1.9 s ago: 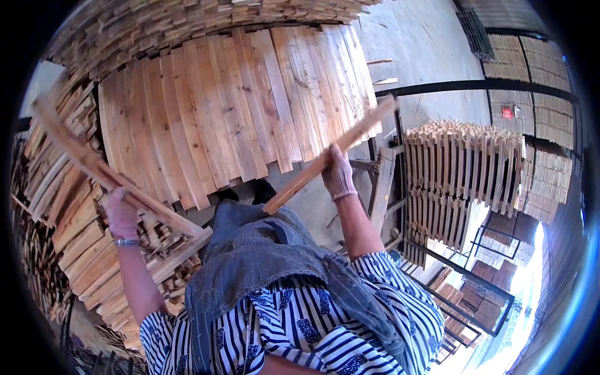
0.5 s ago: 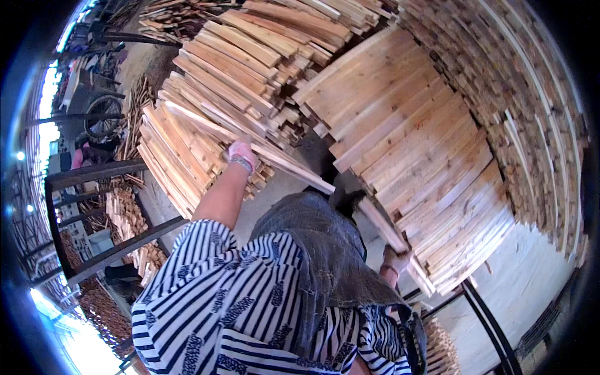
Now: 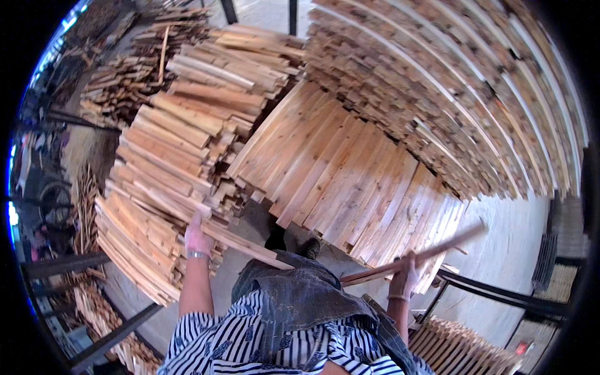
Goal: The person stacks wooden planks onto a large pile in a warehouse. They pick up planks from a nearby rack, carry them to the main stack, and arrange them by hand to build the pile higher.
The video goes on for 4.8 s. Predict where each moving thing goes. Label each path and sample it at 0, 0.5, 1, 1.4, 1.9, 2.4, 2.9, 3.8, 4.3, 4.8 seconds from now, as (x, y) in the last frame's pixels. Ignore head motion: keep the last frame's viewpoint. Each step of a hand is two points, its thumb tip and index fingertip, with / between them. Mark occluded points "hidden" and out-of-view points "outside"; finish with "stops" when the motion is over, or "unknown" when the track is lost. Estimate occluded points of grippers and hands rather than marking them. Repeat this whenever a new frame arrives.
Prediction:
long reddish wooden planks: (202, 225) (225, 84) (345, 73) (362, 122) (356, 128) (364, 130) (362, 132) (346, 116) stops
pair of wooden planks: (412, 260) (369, 143) (367, 122) (388, 208) (384, 196) (405, 188) (426, 195) (424, 190) stops
left hand: (197, 211)/(204, 209) (307, 171)/(284, 128) (353, 130)/(354, 110) (359, 131)/(366, 119) (358, 136)/(363, 132) (354, 135)/(362, 125) (352, 135)/(361, 123) (243, 242)/(235, 237) (212, 274)/(208, 264) (192, 261)/(188, 249)
right hand: (412, 253)/(413, 253) (339, 197)/(355, 170) (341, 176)/(350, 159) (392, 230)/(401, 221) (395, 218)/(400, 208) (404, 188)/(404, 187) (426, 190)/(425, 193) (323, 230)/(322, 210) (188, 200)/(185, 171) (189, 195)/(188, 167)

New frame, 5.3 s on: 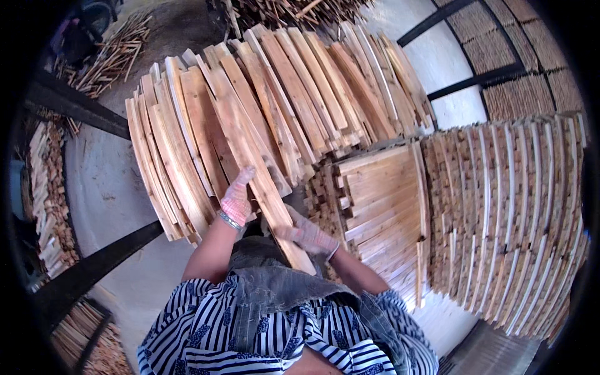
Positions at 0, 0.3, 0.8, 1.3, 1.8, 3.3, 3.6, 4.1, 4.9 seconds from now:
yellowish wooden planks: (255, 173) (203, 159) (295, 112) (438, 190) (418, 212) (336, 218) (339, 214) (335, 205) (348, 190)
brown wooden planks: hidden (270, 105) (338, 127) (459, 201) (425, 223) (378, 307) (367, 300) (366, 297) (380, 293)
left hand: (251, 167)/(263, 163) (210, 179)/(213, 163) (309, 166)/(301, 139) (418, 239)/(422, 198) (411, 251)/(414, 227) (347, 218)/(351, 218) (351, 214)/(355, 216) (344, 208)/(354, 206) (352, 203)/(362, 201)
right hand: (277, 229)/(275, 210) (278, 160)/(296, 144) (342, 211)/(340, 192) (393, 236)/(394, 224) (398, 243)/(404, 234) (380, 320)/(387, 312) (373, 306)/(375, 300) (374, 301)/(374, 298) (393, 299)/(404, 294)

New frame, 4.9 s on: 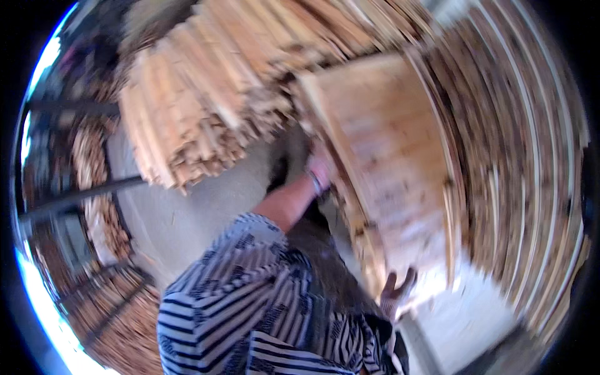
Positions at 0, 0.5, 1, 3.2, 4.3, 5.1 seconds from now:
bundle of wooden planks: hidden (173, 107) (169, 102) (182, 118) (172, 102) outside
left hand: (324, 136)/(343, 135) (186, 197)/(196, 191) (173, 144)/(186, 149) (175, 153)/(193, 141) (167, 134)/(168, 124) (235, 38)/(246, 12)
right hand: (394, 274)/(413, 268) (310, 200)/(311, 190) (194, 97)/(214, 81) (205, 120)/(213, 136) (189, 115)/(195, 114) (233, 61)/outside

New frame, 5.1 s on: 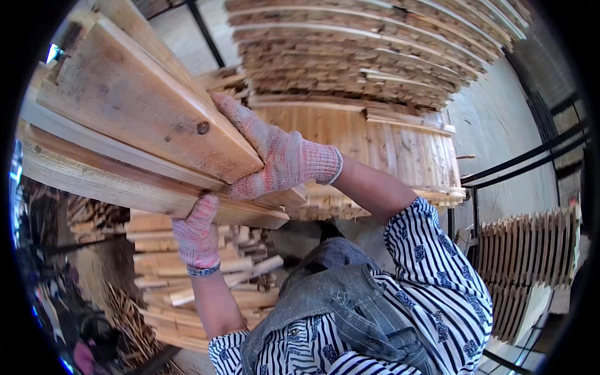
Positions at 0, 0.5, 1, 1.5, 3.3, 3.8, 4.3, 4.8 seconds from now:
bundle of wooden planks: (159, 141) (294, 89) (287, 86) (338, 149) hidden hidden hidden hidden
pale wooden plank: hidden hidden hidden hidden (328, 166) (284, 152) (278, 161) (268, 160)
knotty wooden plank: hidden hidden hidden hidden (333, 159) (326, 167) (326, 166) (281, 164)
left hand: (213, 194)/(196, 179) (301, 122)/(287, 103) (301, 124)/(289, 110) (331, 166)/(335, 164) (339, 170)/(318, 157) (297, 158)/(276, 154) (278, 167)/(272, 166) (268, 157)/(267, 165)
right hand: (240, 195)/(230, 95) (317, 125)/(322, 83) (313, 119)/(316, 85) (346, 154)/(354, 149) (441, 166)/(451, 159) (396, 159)/(405, 153) (319, 161)/(335, 156) (343, 142)/(361, 136)

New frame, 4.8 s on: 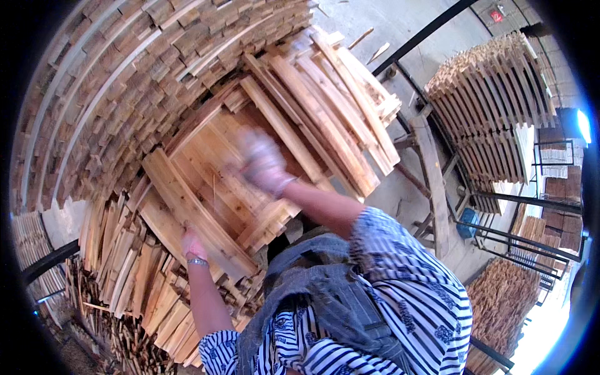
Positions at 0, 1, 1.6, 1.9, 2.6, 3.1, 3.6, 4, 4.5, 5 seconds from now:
pale wooden plank: (187, 220) (194, 215) (192, 219) (188, 222) (193, 220) (177, 248) (166, 249) (176, 237) (167, 247) (169, 244)
knotty wooden plank: (200, 211) (205, 207) (204, 211) (198, 213) (201, 211) (184, 240) (172, 242) (174, 234) stops
reddish wooden plank: (323, 127) (275, 149) (217, 203) (209, 204) (202, 208) (184, 235) (174, 235) (184, 228) stops
orange-brown wooden plank: hidden (261, 134) (246, 180) (318, 122) (217, 194) (197, 223) (181, 225) (190, 222) stops
light wooden planks: (347, 112) (347, 112) (347, 112) (347, 112) (347, 112) (347, 112) (347, 112) (347, 112) (333, 96) (298, 139)
left hand: (185, 220)/(190, 222) (200, 221)/(195, 219) (189, 218)/(196, 217) (190, 221)/(193, 217) (200, 217)/(198, 216) (184, 244)/(179, 241) (174, 246)/(168, 241) (175, 243)/(174, 237) (169, 246)/(154, 247) (195, 237)/(171, 241)
right hand: (232, 168)/(244, 140) (276, 176)/(284, 137) (243, 195)/(240, 164) (322, 142)/(329, 112) (219, 196)/(224, 171) (201, 231)/(209, 199) (185, 237)/(190, 206) (204, 212)/(206, 183) (337, 120)/(345, 98) (294, 138)/(288, 115)

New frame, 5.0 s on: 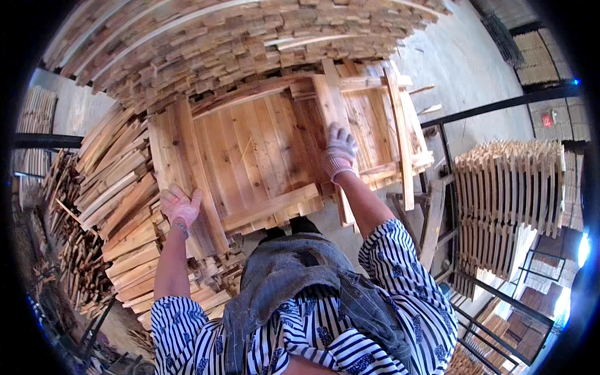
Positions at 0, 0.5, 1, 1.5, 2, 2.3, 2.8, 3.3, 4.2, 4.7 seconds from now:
pair of wooden planks: (356, 84) (356, 84) (356, 84) (356, 84) (356, 84) (356, 84) (336, 91) (360, 85) (311, 152) (314, 118)
light wooden planks: (336, 150) (246, 158) (217, 175) (221, 160) (221, 160) (221, 160) (221, 160) (221, 160) hidden hidden
long pale wooden plank: (339, 108) (339, 108) (339, 108) (353, 142) (404, 125) (458, 73) (375, 59) (398, 141) (355, 84) (341, 84)
narrow pale wooden plank: (402, 136) (402, 136) (402, 136) (402, 136) (408, 148) (453, 84) hidden hidden hidden hidden
right hand: (331, 147)/(335, 125) (245, 162)/(247, 133) (217, 170)/(230, 144) (339, 139)/(350, 131) (393, 133)/(403, 118) (432, 79)/(449, 61) (409, 104)/(411, 84) (427, 142)/(423, 132) (346, 78)/(345, 80) (301, 154)/(302, 139)

